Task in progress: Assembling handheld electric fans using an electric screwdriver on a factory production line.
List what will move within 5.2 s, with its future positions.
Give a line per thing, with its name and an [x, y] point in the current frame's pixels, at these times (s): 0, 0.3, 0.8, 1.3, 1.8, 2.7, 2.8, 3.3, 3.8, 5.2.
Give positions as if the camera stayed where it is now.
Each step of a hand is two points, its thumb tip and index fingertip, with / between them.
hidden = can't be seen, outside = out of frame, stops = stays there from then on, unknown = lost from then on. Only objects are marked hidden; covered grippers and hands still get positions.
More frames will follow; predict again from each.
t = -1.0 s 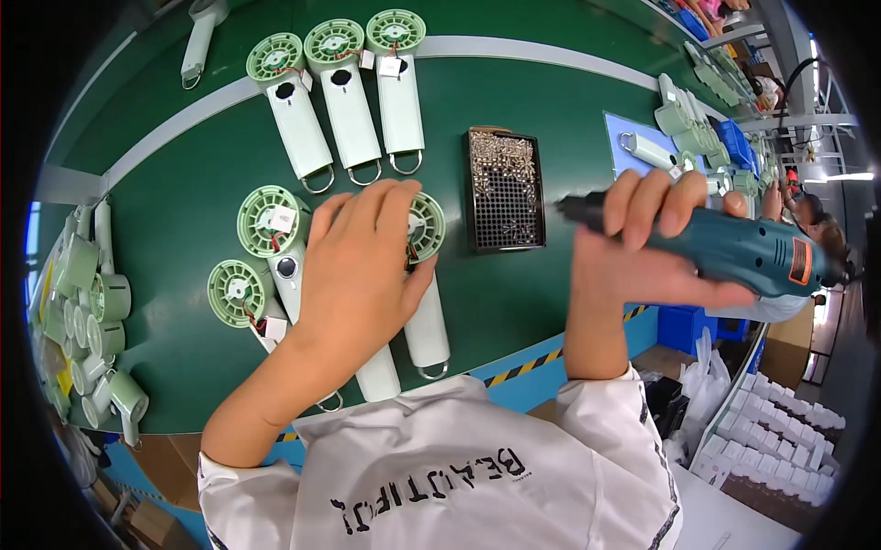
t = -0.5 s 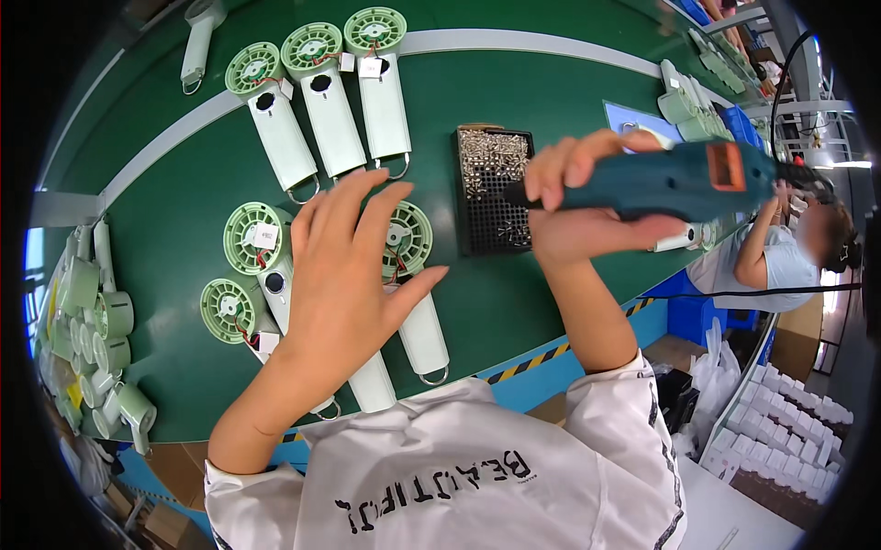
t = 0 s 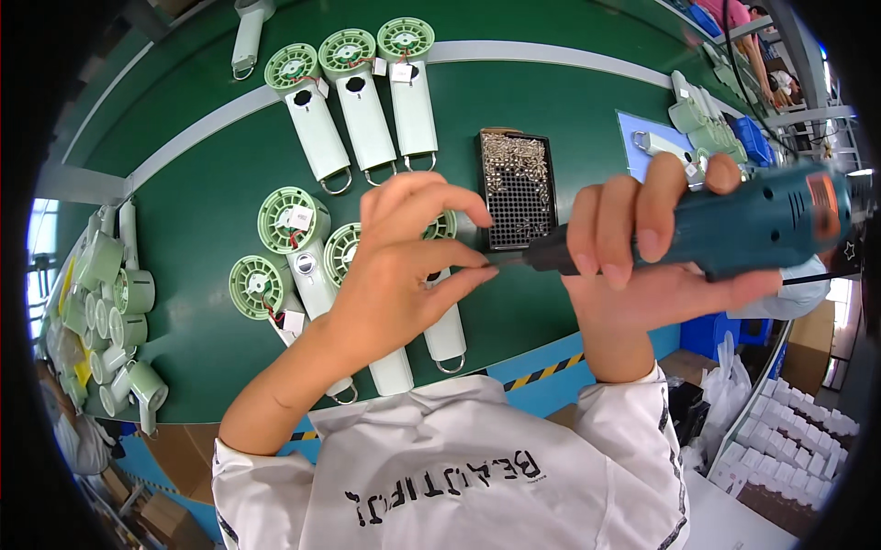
teal electric screwdriver: [716, 230] [676, 221] [644, 182] [543, 125] [465, 104] [691, 188] [711, 212] [678, 183] [646, 208] [430, 199]
left hand: [471, 273]/[470, 260] [444, 240]/[443, 227] [428, 223]/[424, 205] [430, 225]/[419, 168] [422, 258]/[399, 183] [452, 253]/[455, 193] [466, 250]/[475, 211] [433, 282]/[432, 272] [412, 282]/[403, 270] [399, 269]/[406, 203]
right hand: [779, 299]/[729, 157] [734, 340]/[672, 123] [712, 283]/[600, 84] [545, 220]/[428, 88] [454, 198]/[394, 102] [734, 244]/[676, 129] [761, 273]/[715, 144] [744, 285]/[602, 143] [721, 300]/[595, 146] [391, 231]/[373, 181]

